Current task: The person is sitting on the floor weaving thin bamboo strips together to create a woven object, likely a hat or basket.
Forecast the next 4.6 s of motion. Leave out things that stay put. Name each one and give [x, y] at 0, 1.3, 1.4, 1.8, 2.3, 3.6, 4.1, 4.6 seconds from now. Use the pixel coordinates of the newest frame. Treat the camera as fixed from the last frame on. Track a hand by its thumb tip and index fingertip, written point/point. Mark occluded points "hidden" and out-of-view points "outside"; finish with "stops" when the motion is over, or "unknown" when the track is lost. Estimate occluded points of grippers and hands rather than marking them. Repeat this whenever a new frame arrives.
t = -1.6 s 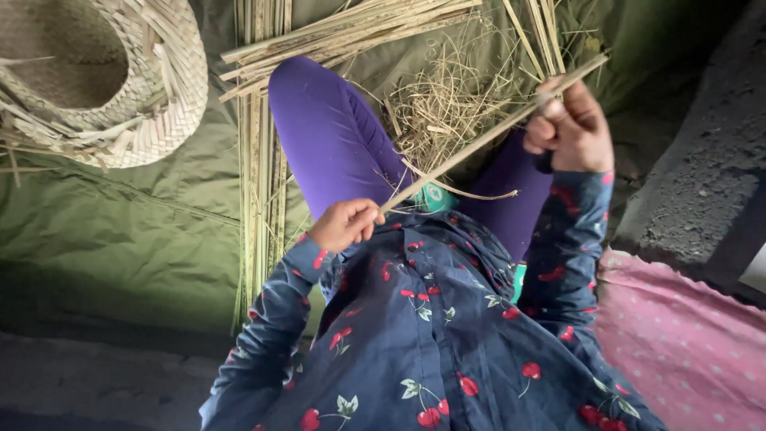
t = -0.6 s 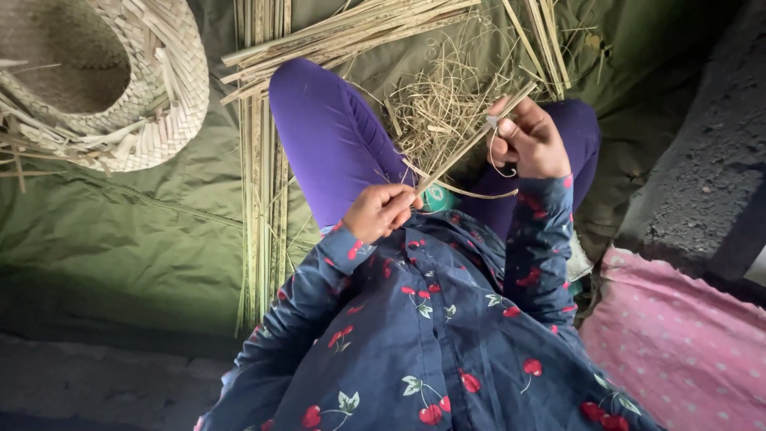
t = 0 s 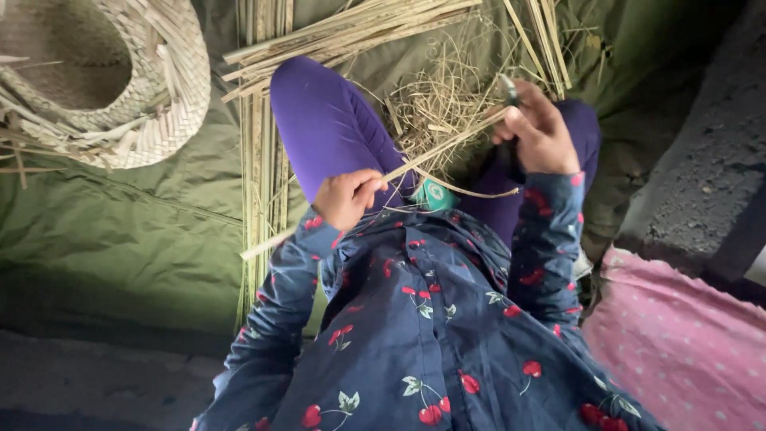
small dark-handled knife: [512, 105] [497, 141] [493, 139] [474, 133] [418, 192] [462, 135] [480, 151] [480, 157]
pale thin bamboo strip: [381, 182] [357, 149] [352, 153] [361, 169] [353, 175] [363, 156] [364, 146] [369, 143]
left hand: [378, 181]/[384, 187] [390, 142]/[379, 131] [390, 148]/[380, 136] [416, 127]/[417, 121] [423, 137]/[425, 129] [448, 133]/[449, 135] [460, 133]/[464, 133] [465, 142]/[468, 145]
right hand: [510, 115]/[508, 83] [531, 101]/[498, 85] [518, 100]/[491, 91] [506, 115]/[480, 98] [412, 201]/[409, 199] [479, 118]/[455, 147] [502, 116]/[467, 131] [504, 113]/[471, 149]

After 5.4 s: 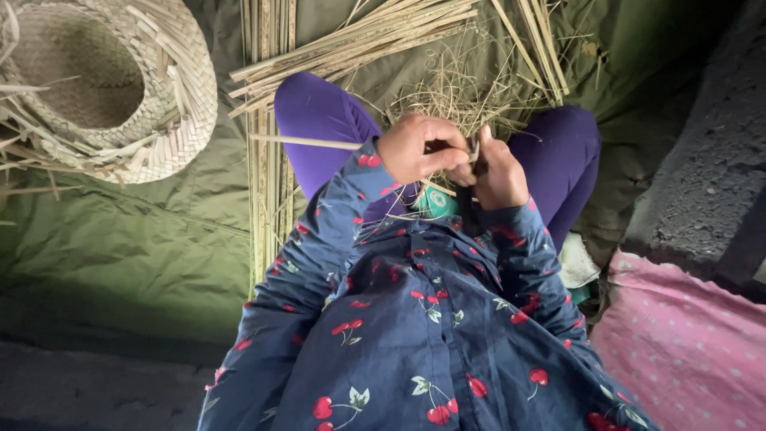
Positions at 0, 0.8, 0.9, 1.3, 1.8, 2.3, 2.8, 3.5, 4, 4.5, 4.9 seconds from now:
small dark-handled knife: [476, 162] [493, 146] [495, 145] [498, 144] [501, 128] [527, 146] [530, 139] [530, 136] [533, 145] [495, 138] [467, 159]
pale thin bamboo strip: [381, 148] [459, 143] [458, 144] [458, 148] [478, 182] [445, 165] [393, 161] [390, 154] [381, 186] [395, 164] [430, 143]
left hand: [468, 157]/[466, 161] [459, 140]/[464, 154] [459, 149]/[467, 153] [456, 162]/[453, 177] [478, 195]/[472, 200] [452, 162]/[460, 170] [434, 145]/[439, 129] [437, 144]/[451, 131] [455, 150]/[449, 160] [435, 135]/[439, 128] [440, 137]/[448, 133]
right hand: [488, 124]/[469, 164] [477, 131]/[461, 161] [465, 135]/[464, 165] [475, 125]/[466, 159] [485, 108]/[480, 111] [495, 127]/[490, 117] [523, 103]/[515, 101] [507, 108]/[506, 105] [507, 106]/[505, 109] [502, 132]/[500, 105] [473, 147]/[470, 112]

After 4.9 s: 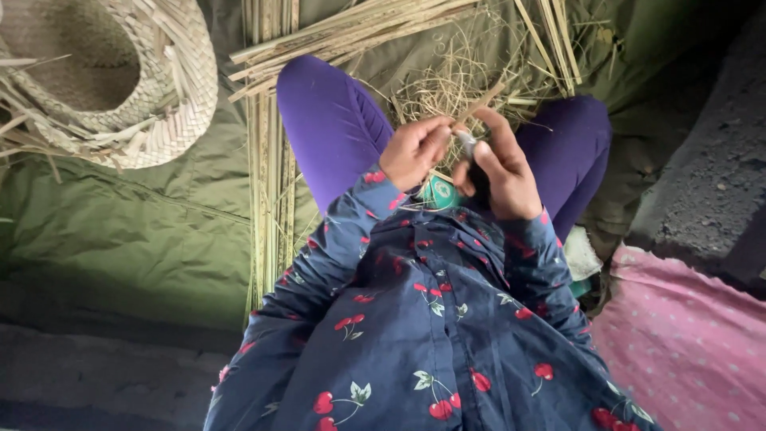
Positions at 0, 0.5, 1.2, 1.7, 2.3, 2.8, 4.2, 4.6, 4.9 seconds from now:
small dark-handled knife: [475, 156] [465, 159] [469, 153] [474, 146] [530, 146] [433, 201] [582, 81] [545, 58] [514, 45]
pale thin bamboo strip: [437, 138] [444, 149] [438, 152] [406, 179] [425, 162] [391, 45] [558, 20] [535, 3] outside
left hand: [447, 131]/[456, 127] [451, 151]/[466, 142] [461, 146]/[449, 175] [468, 148]/[445, 170] [436, 157]/[437, 163] [390, 93]/[402, 63] [373, 41]/[366, 31] [364, 34]/[357, 36] [372, 20]/[378, 28]
right hand: [482, 143]/[479, 107] [464, 149]/[459, 127] [475, 149]/[466, 136] [477, 144]/[472, 130] [536, 125]/[537, 108] [415, 208]/[410, 189] [572, 76]/[565, 79] [539, 59]/[544, 65] [507, 48]/[519, 54]

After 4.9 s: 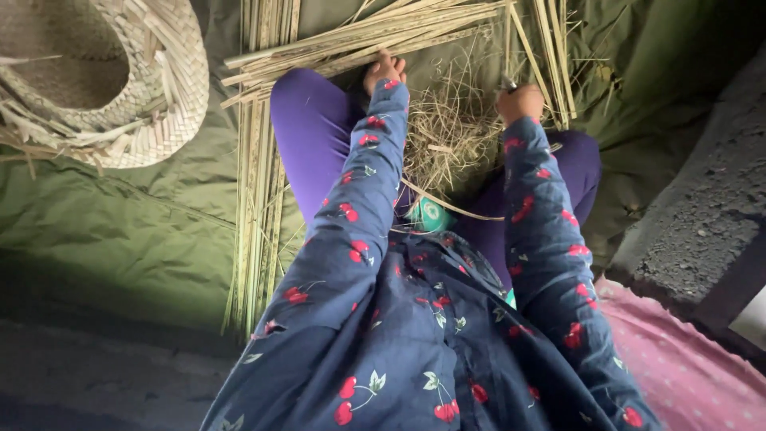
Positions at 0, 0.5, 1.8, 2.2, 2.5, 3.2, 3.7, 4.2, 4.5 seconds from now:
small dark-handled knife: [511, 89] [515, 69] [498, 85] [540, 93] [514, 106] [524, 128] [539, 137] [526, 139] [517, 142]
pale thin bamboo strip: [506, 46] [501, 39] [478, 28] [529, 41] [517, 49] [522, 76] stops
speckled thin bamboo strip: hidden [390, 71] [341, 62] [363, 76] [379, 86] [449, 102] [481, 133] [463, 135] [440, 126]
left hand: [379, 52]/[383, 58] [389, 70]/[386, 72] [367, 84]/[357, 66] [385, 100]/[384, 85] [396, 106]/[395, 92] [441, 122]/[443, 101] [460, 139]/[476, 118] [449, 136]/[467, 121] [443, 129]/[454, 120]
right hand: [504, 90]/[515, 97] [502, 70]/[508, 68] [490, 91]/[499, 81] [541, 98]/[545, 94] [502, 112]/[500, 120] [523, 118]/[532, 86] [542, 121]/[549, 110] [533, 121]/[536, 113] [517, 126]/[523, 112]

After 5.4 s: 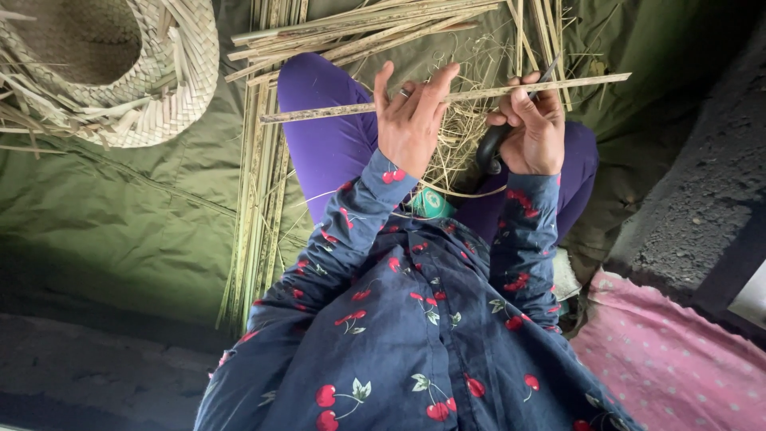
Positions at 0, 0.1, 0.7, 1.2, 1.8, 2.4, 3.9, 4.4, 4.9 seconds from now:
small dark-handled knife: [515, 114] [515, 114] [490, 134] [492, 121] [547, 104] [592, 120] [608, 115] [499, 142] [545, 108]
speckled thin bamboo strip: [446, 98] [450, 98] [441, 102] [464, 85] [447, 115] [484, 134] [500, 154] [515, 123] [529, 127]
left hand: [442, 98]/[449, 62] [444, 98]/[448, 64] [436, 104]/[445, 96] [419, 118]/[430, 111] [420, 130]/[421, 118] [443, 152]/[450, 141] [456, 177]/[457, 174] [465, 162]/[458, 165] [446, 204]/[446, 223]
right hand: [520, 93]/[531, 81] [524, 93]/[532, 81] [508, 85]/[511, 92] [514, 90]/[494, 78] [594, 91]/[571, 59] [612, 91]/[609, 104] [608, 91]/[596, 107] [482, 130]/[483, 157] [532, 105]/[524, 127]

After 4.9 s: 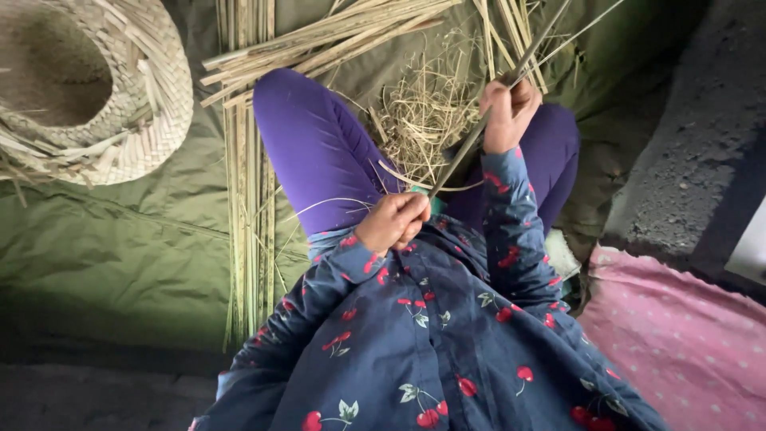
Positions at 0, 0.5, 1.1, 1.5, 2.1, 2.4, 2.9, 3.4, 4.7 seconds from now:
small dark-handled knife: [507, 86] [485, 131] [434, 173] [437, 149] [443, 145] [445, 142] [448, 221] [399, 215] [450, 127]
speckled thin bamboo strip: [493, 108] [492, 113] [448, 130] [444, 132] [403, 97] [421, 85] [476, 67] [438, 69] [436, 65]
left hand: [422, 197]/[426, 216] [418, 209]/[420, 229] [412, 86]/[439, 93] [454, 81]/[467, 88] [408, 53]/[420, 63] [425, 84]/[438, 86] [429, 120]/[427, 123] [394, 133]/[389, 129] [391, 134]/[394, 133]
right hand: [493, 85]/[489, 108] [476, 111]/[474, 133] [433, 150]/[436, 171] [436, 152]/[440, 170] [424, 259]/[423, 245] [420, 146]/[425, 138] [448, 170]/[443, 164] [394, 208]/[389, 191] [435, 135]/[443, 119]

